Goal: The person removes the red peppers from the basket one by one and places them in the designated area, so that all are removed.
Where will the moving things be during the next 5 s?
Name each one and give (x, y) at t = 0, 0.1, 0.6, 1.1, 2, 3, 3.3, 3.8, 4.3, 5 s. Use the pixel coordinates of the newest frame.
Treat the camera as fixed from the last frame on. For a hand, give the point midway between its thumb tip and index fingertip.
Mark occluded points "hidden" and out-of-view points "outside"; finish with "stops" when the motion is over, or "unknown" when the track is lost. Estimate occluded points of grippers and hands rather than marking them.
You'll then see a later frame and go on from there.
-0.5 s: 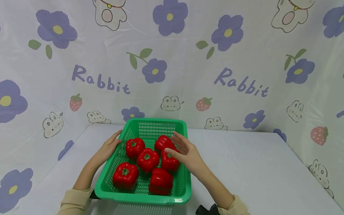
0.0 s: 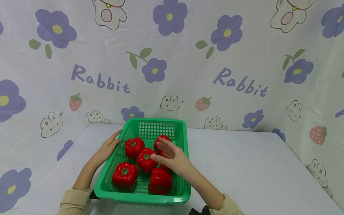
right hand: (160, 143) (157, 144) (150, 149) (144, 150) (135, 160) (134, 162) (134, 162) (135, 165) stops

